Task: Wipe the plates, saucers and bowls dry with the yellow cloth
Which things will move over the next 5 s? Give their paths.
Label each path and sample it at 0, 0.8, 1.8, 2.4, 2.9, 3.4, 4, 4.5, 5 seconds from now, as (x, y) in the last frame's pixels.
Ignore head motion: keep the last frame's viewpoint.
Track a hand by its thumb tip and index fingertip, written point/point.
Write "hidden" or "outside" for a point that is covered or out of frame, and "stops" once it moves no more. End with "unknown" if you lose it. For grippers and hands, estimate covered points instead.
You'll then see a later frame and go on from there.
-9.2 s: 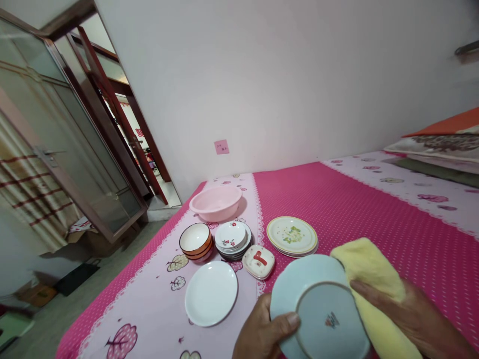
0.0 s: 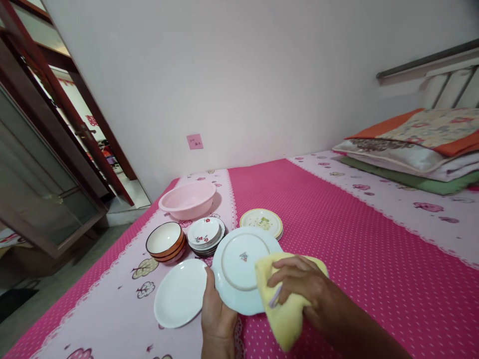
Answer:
yellow cloth: (286, 294) (322, 266) (265, 281) (289, 246) (247, 317) (291, 256) (283, 316) (278, 315) (301, 286)
pale blue scalloped plate with purple flowers: (247, 269) (273, 263) (294, 279) (264, 267) (253, 258) (268, 271) (252, 266) (235, 257) (282, 231)
left hand: (208, 264)/(229, 254) (234, 259)/(235, 247) (240, 265)/(251, 254) (236, 263)/(244, 247) (220, 266)/(243, 268) (233, 265)/(250, 247) (214, 261)/(231, 245) (202, 265)/(214, 245) (246, 264)/(259, 264)
right hand: (292, 291)/(275, 299) (294, 261)/(293, 246) (259, 289)/(246, 276) (301, 264)/(283, 233) (267, 315)/(241, 298) (291, 251)/(290, 229) (292, 318)/(273, 327) (261, 271)/(261, 288) (293, 253)/(293, 261)

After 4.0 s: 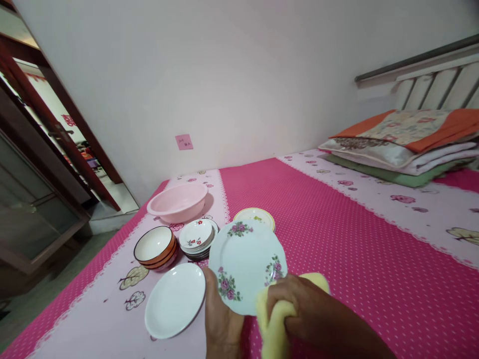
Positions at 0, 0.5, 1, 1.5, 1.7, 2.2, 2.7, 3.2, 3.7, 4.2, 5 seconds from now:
yellow cloth: (281, 315) (276, 315) (296, 282) (277, 268) (275, 266) (273, 262) (272, 271) (283, 276) (280, 275) (277, 275) (287, 291)
pale blue scalloped plate with purple flowers: (248, 266) (230, 259) (276, 229) (260, 227) (260, 226) (254, 223) stops
left hand: (209, 265)/(226, 247) (196, 270)/(208, 249) (241, 265)/(255, 264) (242, 262)/(255, 271) (241, 262)/(254, 269) (243, 261)/(255, 269) (254, 264)/(263, 277) (256, 267)/(264, 286) (181, 287)/(187, 284) (158, 311)/(143, 316) (151, 320)/(143, 322)
right hand: (289, 316)/(271, 327) (257, 272)/(257, 288) (287, 250)/(287, 258) (267, 239)/(268, 246) (265, 237)/(266, 245) (262, 237)/(267, 245) (271, 251)/(270, 255) (285, 264)/(281, 266) (281, 261)/(279, 263) (283, 264)/(280, 266) (290, 280)/(287, 282)

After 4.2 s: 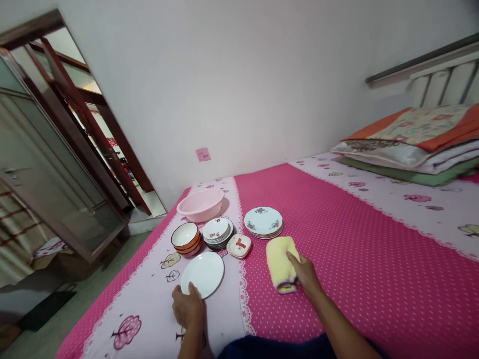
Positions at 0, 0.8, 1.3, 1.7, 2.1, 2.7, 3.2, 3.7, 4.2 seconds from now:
yellow cloth: (282, 262) (289, 273) (297, 279) (296, 277) (297, 277) (294, 260) (253, 266) (295, 272) (260, 261)
plain white plate: (202, 276) (202, 276) (202, 276) (200, 282) (228, 289) (268, 277) stops
left hand: (190, 281)/(179, 286) (185, 288)/(179, 291) (188, 286)/(179, 291) (188, 291)/(183, 291) (216, 294)/(218, 289) (251, 267)/(257, 265) (247, 265)/(256, 262) stops
right hand: (287, 253)/(286, 256) (291, 263)/(290, 267) (297, 269)/(292, 269) (297, 269)/(293, 269) (299, 269)/(295, 269) (292, 252)/(293, 250) (257, 268)/(251, 265) (298, 272)/(296, 273) (263, 266)/(255, 259)

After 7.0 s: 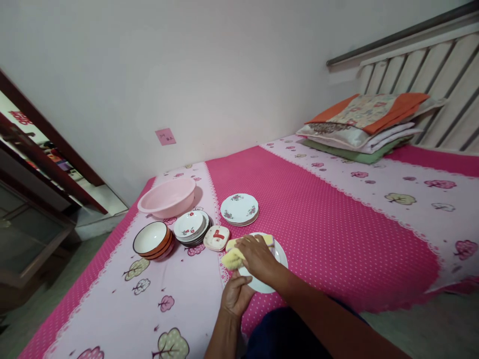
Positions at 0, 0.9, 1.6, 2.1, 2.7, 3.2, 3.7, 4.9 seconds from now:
yellow cloth: (241, 251) (262, 242) (266, 287) (272, 260) (263, 243) (297, 256) (294, 255) (253, 248)
plain white plate: (262, 263) (262, 265) (260, 263) (260, 264) (261, 264) (257, 260) (257, 267) (256, 272)
left hand: (252, 277)/(247, 255) (233, 256)/(248, 249) (235, 259)/(253, 252) (242, 260)/(252, 253) (247, 263)/(249, 249) (248, 263)/(244, 246) (263, 300)/(273, 275) (239, 273)/(238, 269)
right hand: (245, 258)/(235, 249) (265, 244)/(257, 234) (274, 306)/(263, 307) (278, 261)/(267, 243) (265, 247)/(256, 246) (299, 244)/(295, 244) (297, 246)/(295, 245) (250, 249)/(244, 251)

